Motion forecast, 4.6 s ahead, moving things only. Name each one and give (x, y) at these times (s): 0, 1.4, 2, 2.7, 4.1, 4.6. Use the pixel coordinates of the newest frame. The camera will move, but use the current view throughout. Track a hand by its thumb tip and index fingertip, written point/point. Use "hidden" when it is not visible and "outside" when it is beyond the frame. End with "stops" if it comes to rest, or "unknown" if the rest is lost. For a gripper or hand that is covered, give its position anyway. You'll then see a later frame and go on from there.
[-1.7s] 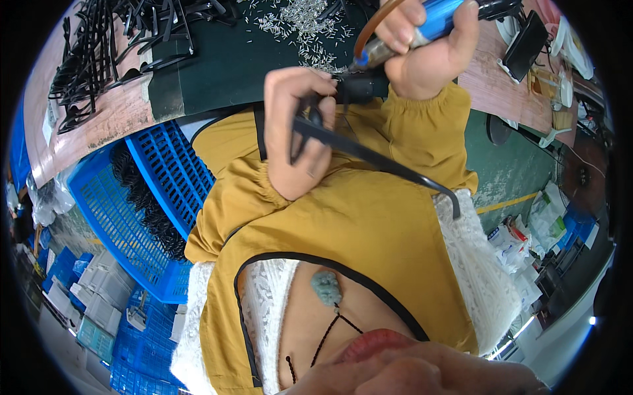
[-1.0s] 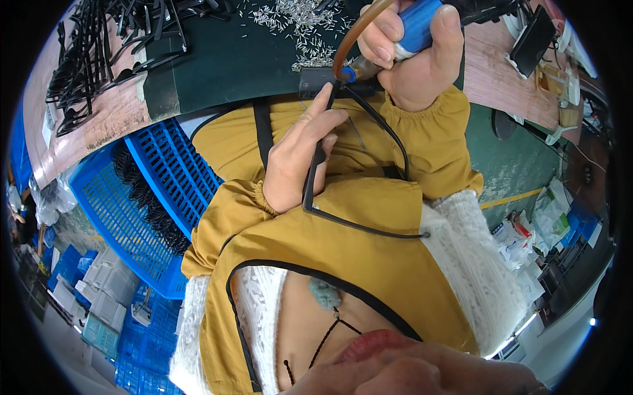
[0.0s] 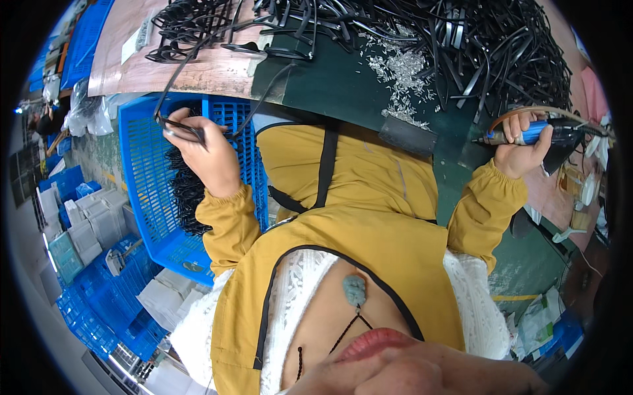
black eyeglass frame: hidden hidden (323, 69) (366, 156) (383, 174) (385, 175)
black eyeglass temple arm: hidden hidden hidden (457, 119) (366, 206) (382, 238)
black eyeglass temple arm: hidden hidden hidden hidden (455, 134) (430, 121)
right hand: (553, 129)/(542, 111) (539, 124)/(538, 119) (586, 190)/(583, 184) (420, 118)/(420, 111) (433, 130)/(432, 124) (414, 126)/(416, 118)

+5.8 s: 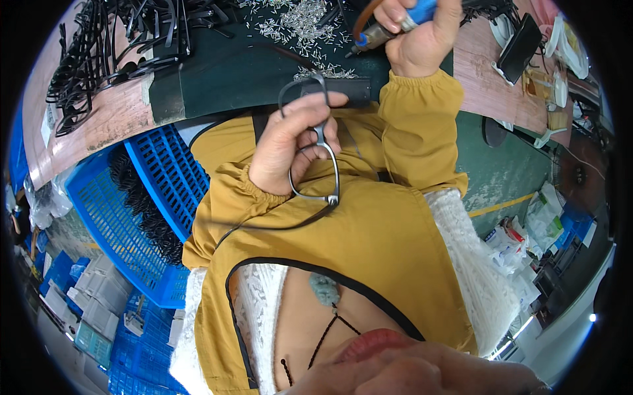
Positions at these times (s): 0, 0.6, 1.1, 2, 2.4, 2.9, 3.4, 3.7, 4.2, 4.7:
blue electric screwdriver: (419, 12) (434, 70) (439, 69) (431, 74) (465, 48) (473, 50) (473, 50) (473, 50) (473, 50) (457, 52)
black eyeglass frame: (319, 136) (334, 153) (334, 152) (332, 154) (318, 151) (319, 154) (319, 153) (319, 153) (319, 152) (333, 154)
black eyeglass temple arm: (267, 227) (247, 188) (248, 186) (249, 193) (250, 196) (283, 206) (262, 211) (261, 203) (257, 196) (248, 194)
black eyeglass temple arm: (292, 56) (287, 73) (290, 69) (288, 71) (296, 43) (331, 43) (332, 44) (324, 43) (316, 43) (286, 65)
left hand: (323, 110)/(342, 104) (339, 119)/(353, 117) (340, 115)/(356, 114) (339, 107)/(359, 114) (323, 111)/(343, 105) (327, 115)/(341, 110) (327, 114)/(342, 113) (327, 114)/(342, 113) (326, 114)/(342, 113) (334, 109)/(354, 115)
right hand: outside (448, 58)/(424, 45) (452, 53)/(428, 33) (417, 65)/(415, 59) (458, 56)/(447, 48) (326, 69)/(324, 61) (325, 72)/(325, 66) (322, 69)/(321, 64) (336, 77)/(336, 69) (489, 55)/(453, 17)

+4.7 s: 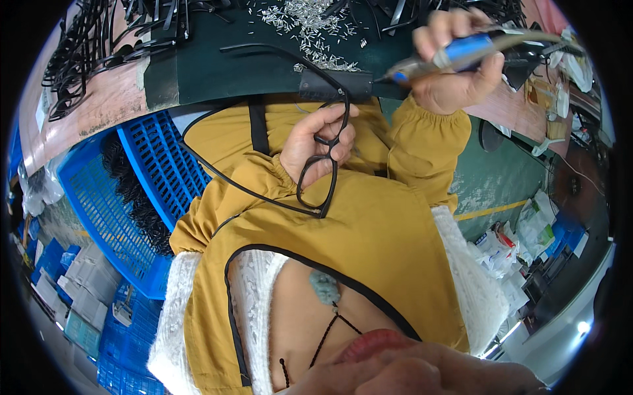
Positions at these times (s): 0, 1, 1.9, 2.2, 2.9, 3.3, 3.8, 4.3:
blue electric screwdriver: (465, 52) (447, 43) (412, 31) (421, 28) (495, 40) stops
black eyeglass frame: (329, 148) (322, 150) (304, 146) (299, 133) (151, 32) hidden hidden hidden
black eyeglass temple arm: (240, 186) (246, 207) (344, 235) (340, 220) hidden hidden hidden hidden
black eyeglass temple arm: (287, 54) (278, 53) (382, 128) (384, 127) hidden hidden hidden hidden
left hand: (334, 103)/(354, 109) (322, 101)/(348, 112) (318, 123)/(329, 115) (313, 123)/(322, 112) (138, 37)/(146, 30) outside unknown
right hand: (497, 58)/(462, 18) (480, 38)/(444, 16) outside (449, 14)/(407, 7) (483, 10)/(480, 4) outside (539, 109)/(548, 92) (401, 78)/(386, 81)

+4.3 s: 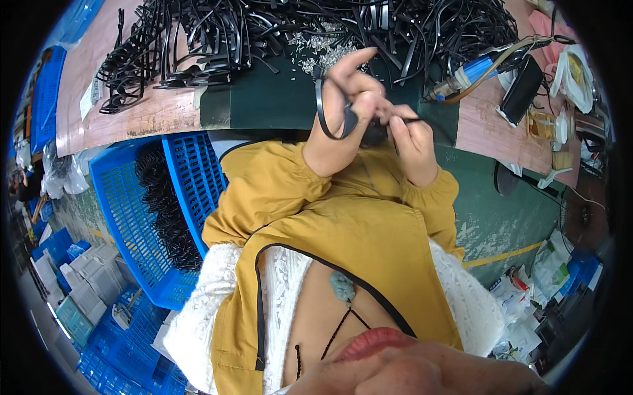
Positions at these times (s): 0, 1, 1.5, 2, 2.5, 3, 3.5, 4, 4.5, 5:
blue electric screwdriver: (478, 70) (478, 70) (478, 70) (478, 70) (478, 70) (478, 70) (478, 70) (446, 67) (440, 99) (430, 103)
black eyeglass frame: (341, 111) (321, 159) (323, 155) (277, 119) (298, 132) (338, 168) (327, 153) (322, 149) (350, 176) (349, 177)
black eyeglass temple arm: (415, 120) (392, 118) (400, 107) (341, 157) (343, 177) (346, 169) (336, 146) (324, 149) (338, 182) (334, 180)
black eyeglass temple arm: hidden hidden hidden hidden (384, 82) (382, 97) (323, 65) (265, 79) (312, 99) (313, 104)
left hand: (373, 95)/(364, 55) (350, 167)/(322, 138) (351, 164)/(324, 135) (280, 104)/(291, 89) (287, 103)/(324, 111) (345, 147)/(370, 148) (336, 116)/(353, 106) (319, 121)/(343, 123) (359, 146)/(367, 147) (356, 144)/(367, 147)
right hand: (407, 120)/(396, 123) (360, 116)/(359, 112) (366, 114)/(363, 111) (282, 0)/outside (377, 94)/(376, 85) (357, 116)/(358, 108) (482, 104)/(478, 94) (472, 42)/(449, 25) (438, 93)/(433, 67) (405, 100)/(415, 83)

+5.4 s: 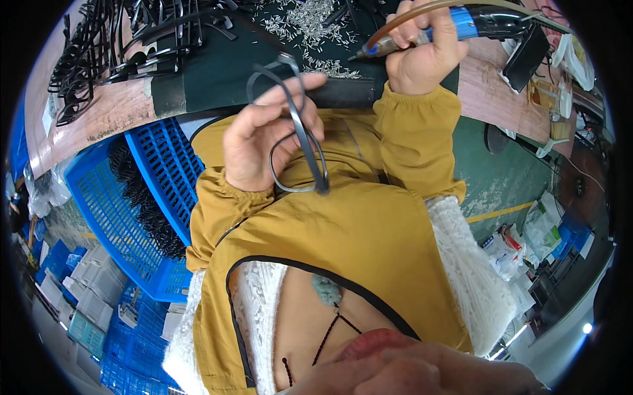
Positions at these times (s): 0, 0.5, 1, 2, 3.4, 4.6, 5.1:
blue electric screwdriver: (453, 26) (449, 42) (443, 42) (488, 48) (497, 53) stops
black eyeglass frame: (295, 124) (315, 135) (323, 155) (101, 137) hidden hidden hidden
black eyeglass frame: hidden hidden hidden hidden hidden (301, 130) (249, 91)
black eyeglass temple arm: (300, 128) (371, 197) (364, 230) hidden hidden hidden hidden
black eyeglass temple arm: (223, 14) (403, 131) (389, 136) hidden hidden hidden hidden
black eyeglass temple arm: hidden hidden hidden hidden hidden (392, 59) (335, 96)
left hand: (273, 104)/(317, 79) (332, 122)/(341, 104) (320, 141)/(345, 118) (111, 128)/(87, 124) unknown
right hand: outside (444, 14)/outside (421, 11)/(421, 1) (488, 32)/(481, 19) (560, 53)/(559, 47) (351, 70)/(356, 63) (324, 42)/(301, 19)

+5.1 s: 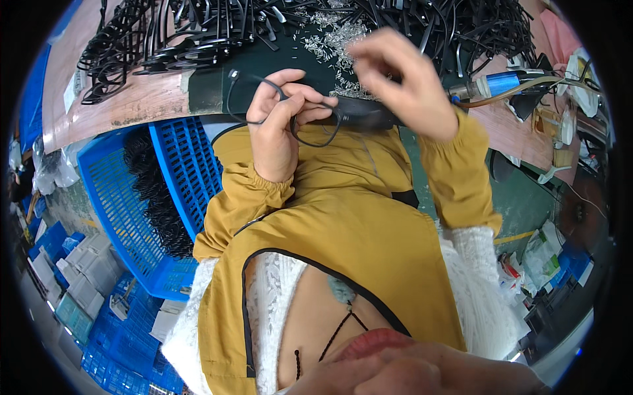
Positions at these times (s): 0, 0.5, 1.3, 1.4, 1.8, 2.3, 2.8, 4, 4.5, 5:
blue electric screwdriver: (502, 84) (502, 84) (502, 84) (502, 84) (502, 84) (460, 58) (462, 99) (476, 90) (476, 68) (480, 80)
black eyeglass frame: (285, 102) (292, 111) (349, 159) (348, 157) (349, 140) (325, 142) (352, 166) (346, 174) (322, 134) (339, 123)
black eyeglass temple arm: (361, 116) (299, 101) (361, 157) (358, 159) (361, 138) (327, 152) (352, 175) (344, 192) (331, 149) (351, 128)
black eyeglass temple arm: hidden hidden (391, 82) (392, 85) (364, 80) (276, 55) (318, 78) (304, 101) (304, 64) (432, 87)
left hand: (296, 93)/(301, 76) (271, 80)/(318, 83) (358, 137)/(377, 137) (358, 136)/(379, 136) (362, 101)/(370, 88) (326, 108)/(347, 118) (358, 142)/(373, 143) (357, 142)/(363, 144) (318, 91)/(351, 93) (325, 69)/(337, 72)
right hand: (358, 66)/(341, 43) (423, 1)/outside (371, 96)/(373, 91) (369, 95)/(372, 90) (530, 110)/(529, 90) (500, 43)/(474, 22) (501, 110)/(460, 67) (508, 99)/(477, 66) (468, 77)/(465, 72) (387, 137)/(395, 130)

